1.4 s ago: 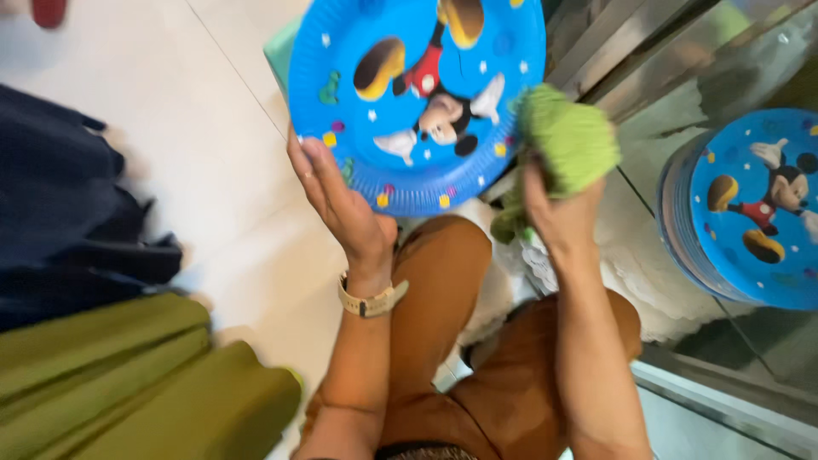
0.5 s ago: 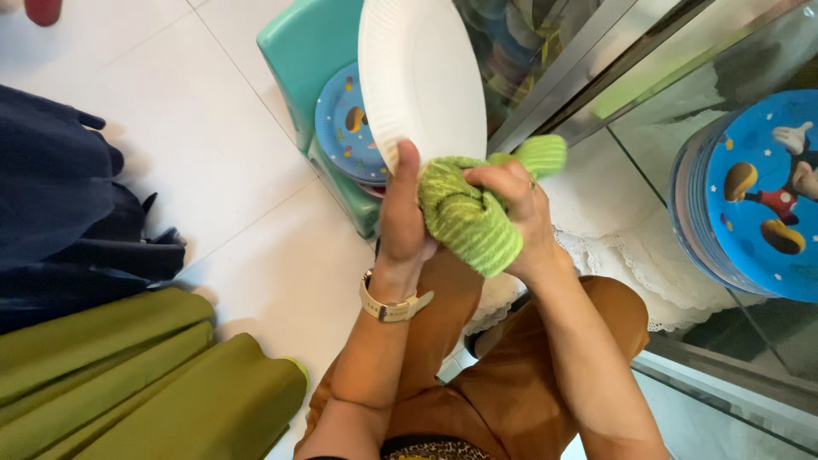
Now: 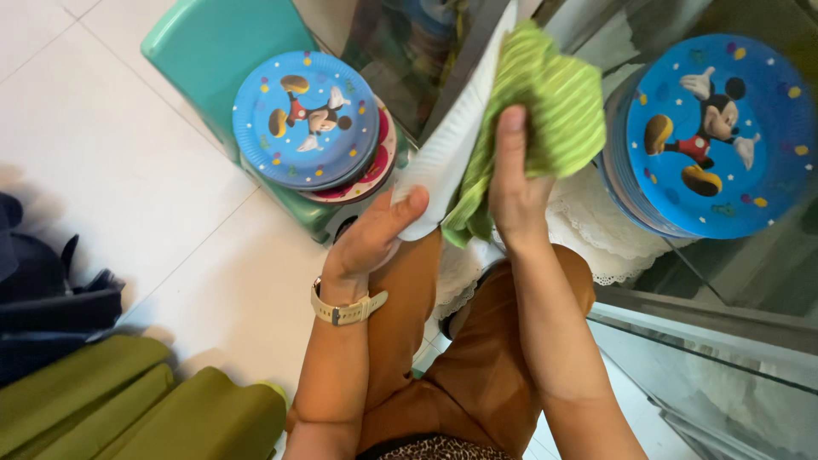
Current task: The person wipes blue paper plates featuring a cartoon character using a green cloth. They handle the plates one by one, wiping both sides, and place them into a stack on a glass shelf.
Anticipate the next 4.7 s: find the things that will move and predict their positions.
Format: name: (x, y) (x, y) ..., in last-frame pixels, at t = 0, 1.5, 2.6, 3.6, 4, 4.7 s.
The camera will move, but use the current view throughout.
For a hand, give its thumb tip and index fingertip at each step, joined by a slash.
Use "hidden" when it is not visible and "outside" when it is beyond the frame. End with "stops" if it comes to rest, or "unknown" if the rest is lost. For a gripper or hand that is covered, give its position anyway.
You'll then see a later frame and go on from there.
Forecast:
green striped cloth: (543, 109) (776, 347) (763, 262) (806, 236) (519, 111) (390, 97)
blue Mickey Mouse paper plate: (458, 128) (612, 196) (708, 135) (695, 141) stops
left hand: (423, 197)/(459, 191) (538, 280)/(551, 209) (641, 212)/(680, 194) (354, 121)/(375, 85) (287, 159)/(266, 137) (284, 166)/(241, 153)
right hand: (513, 117)/(523, 81) (791, 323)/(762, 299) (717, 247)/(770, 228) (720, 210)/outside (462, 120)/(502, 81) (354, 120)/(371, 92)

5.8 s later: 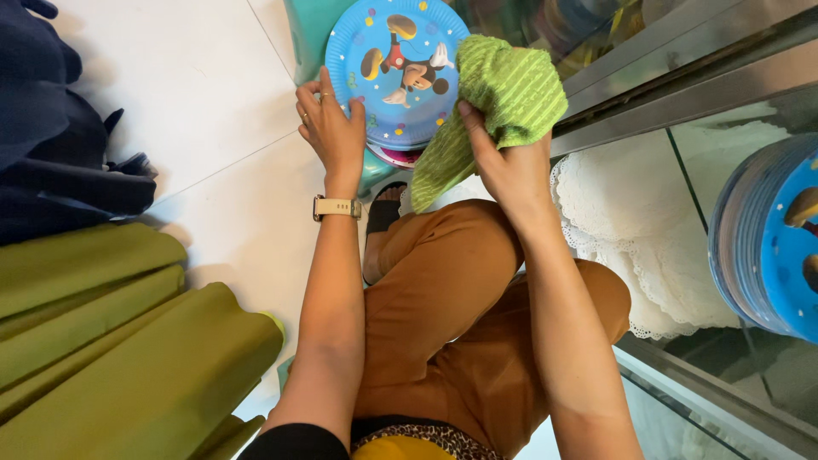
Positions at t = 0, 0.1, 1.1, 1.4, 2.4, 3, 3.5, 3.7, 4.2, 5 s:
green striped cloth: (506, 97) (506, 96) (512, 95) (511, 96) (568, 94) (531, 138) (620, 163) (517, 199) (756, 229) (619, 280)
blue Mickey Mouse paper plate: (399, 69) (398, 68) (399, 65) (401, 63) (560, 34) (500, 1) (616, 113) (569, 61) (569, 98) (619, 142)
left hand: (355, 104)/(323, 70) (353, 104)/(323, 71) (356, 102)/(324, 65) (353, 106)/(327, 67) (504, 141)/(525, 82) (374, 121)/(380, 49) (535, 198)/(554, 125) (435, 140)/(441, 77) (513, 157)/(457, 92) (573, 230)/(626, 217)
right hand: (469, 115)/(478, 96) (470, 114)/(478, 92) (475, 113)/(482, 98) (472, 114)/(480, 97) (513, 98)/(556, 59) (498, 179)/(542, 107) (574, 176)/(661, 110) (498, 211)/(508, 185) (693, 209)/(737, 150) (563, 302)/(634, 231)

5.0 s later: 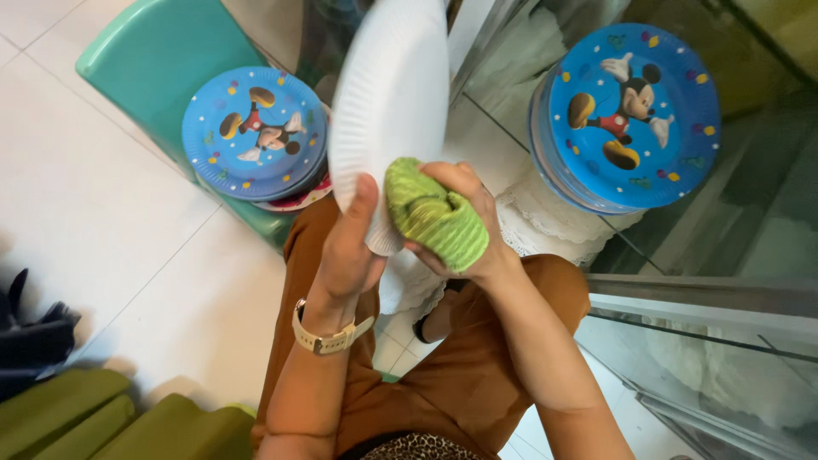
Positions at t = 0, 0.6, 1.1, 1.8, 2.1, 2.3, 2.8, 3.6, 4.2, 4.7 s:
green striped cloth: (437, 217) (534, 187) (671, 314) (648, 238) (639, 228) (638, 220) (683, 250) (434, 98) (418, 95) (399, 95)
blue Mickey Mouse paper plate: (390, 115) (399, 244) (509, 235) (631, 124) (627, 124) (628, 123) (633, 116) stops
blue Mickey Mouse paper plate: (253, 132) (253, 132) (253, 132) (253, 132) (253, 132) (253, 132) (253, 132) (254, 141) (262, 148) (237, 148)
left hand: (370, 191)/(413, 166) (332, 297)/(359, 278) (379, 207)/(372, 170) (436, 219)/(439, 189) (438, 223)/(443, 195) (439, 224)/(442, 195) (413, 212)/(417, 184) (239, 170)/(178, 161) (217, 173)/(186, 155) (179, 155)/(152, 154)
right hand: (405, 253)/(429, 175) (520, 211)/(535, 149) (623, 328)/(663, 279) (637, 236)/(657, 223) (630, 230)/(644, 211) (616, 221)/(643, 204) (635, 240)/(685, 233) (396, 97)/(425, 59) (377, 93)/(408, 81) (368, 81)/(395, 50)

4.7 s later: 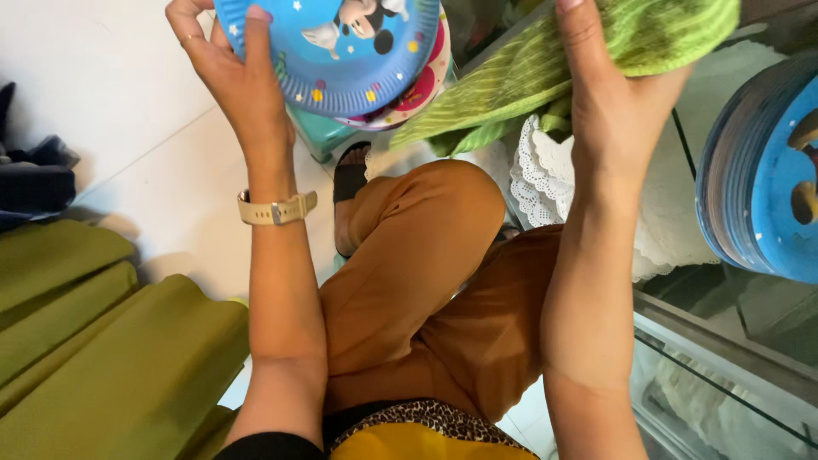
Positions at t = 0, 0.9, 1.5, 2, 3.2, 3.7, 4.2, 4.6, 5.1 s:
green striped cloth: (613, 45) (514, 149) (775, 130) (579, 217) (671, 279) (614, 253) (552, 209) (712, 184) (527, 246)
blue Mickey Mouse paper plate: (330, 28) outside (573, 12) (514, 20) (618, 185) (576, 107) (548, 32) (658, 195) (636, 125)
left hand: (258, 17)/(223, 6) (401, 94)/(405, 11) (397, 66)/outside (500, 170)/(499, 54) (470, 205)/(445, 143) (452, 159)/outside (400, 104)/(385, 24) (570, 220)/(623, 132) (500, 157)/(517, 65)
right hand: (579, 6)/outside (467, 195)/(488, 114) (700, 107)/(735, 91) (541, 220)/(582, 179) (730, 279)/(761, 202) (583, 283)/(594, 224) (549, 209)/(575, 176) (646, 198)/(736, 158) (506, 263)/(544, 216)

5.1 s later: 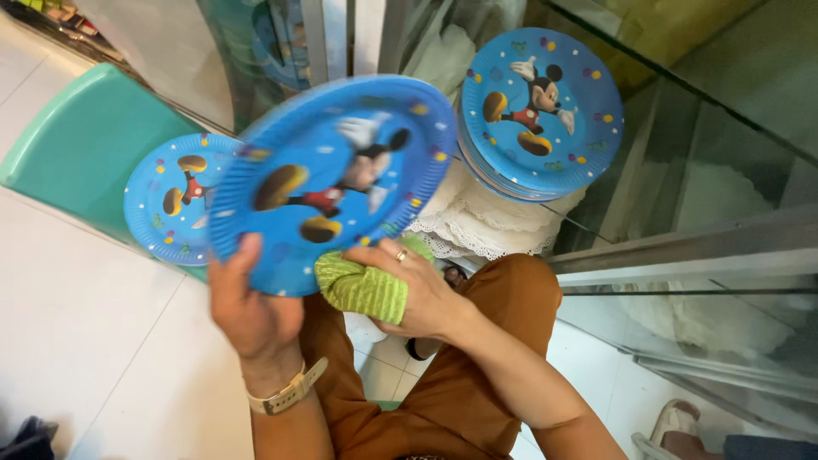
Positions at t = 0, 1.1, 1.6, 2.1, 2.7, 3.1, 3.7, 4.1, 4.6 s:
green striped cloth: (366, 284) (585, 265) (607, 206) (600, 199) (617, 203) (402, 114) (324, 117) (336, 110) (341, 104)
blue Mickey Mouse paper plate: (332, 181) (512, 155) (559, 114) (544, 108) (534, 112) stops
blue Mickey Mouse paper plate: (182, 198) (182, 198) (182, 198) (182, 198) (182, 198) (182, 198) (201, 201) (200, 198) (180, 185)
left hand: (253, 245)/(245, 192) (420, 207)/(381, 161) (496, 157)/(485, 107) (489, 144)/(472, 96) (452, 142)/(441, 97) (173, 189)/(137, 177) (171, 239)/(126, 234) (168, 244)/(124, 230) (130, 213)/(107, 207)
right hand: (369, 304)/(352, 257) (577, 233)/(603, 219) (590, 186)/(618, 183) (575, 194)/(607, 165) (579, 200)/(620, 167) (360, 160)/(375, 125) (327, 151)/(324, 124) (341, 147)/(334, 121) (328, 131)/(336, 125)

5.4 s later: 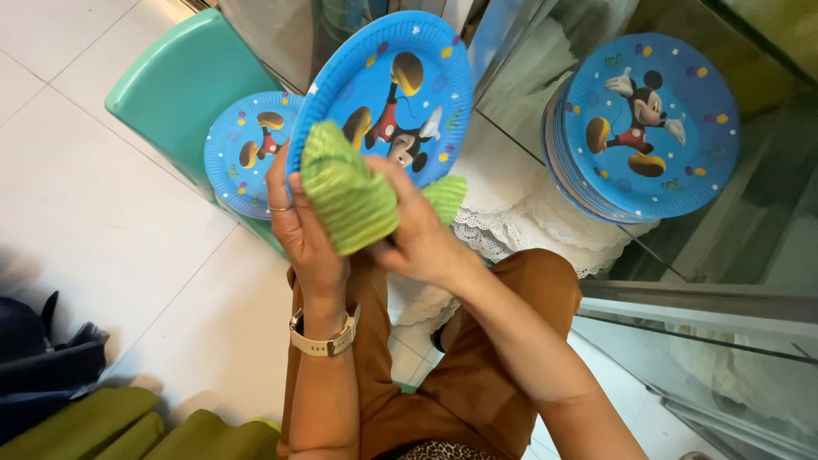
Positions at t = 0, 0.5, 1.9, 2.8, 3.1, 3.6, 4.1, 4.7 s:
green striped cloth: (351, 192) (488, 177) (468, 115) (404, 95) (391, 149) (320, 192) (330, 164) (361, 230)
blue Mickey Mouse paper plate: (383, 118) (400, 149) (338, 80) (313, 132) (252, 133) (196, 182) (211, 174) (243, 127)
left hand: (290, 187)/(292, 148) (298, 197)/(310, 162) (294, 172)/(194, 141) (230, 208)/(254, 171) (139, 194)/(153, 184) outside/(40, 164) (174, 236)/(137, 194) (174, 254)/(132, 222)
right hand: (362, 236)/(345, 203) (469, 204)/(473, 181) (417, 160)/(429, 138) (377, 102)/(394, 85) (347, 178)/(352, 139) (334, 198)/(345, 199) (359, 190)/(358, 178) (376, 249)/(378, 245)

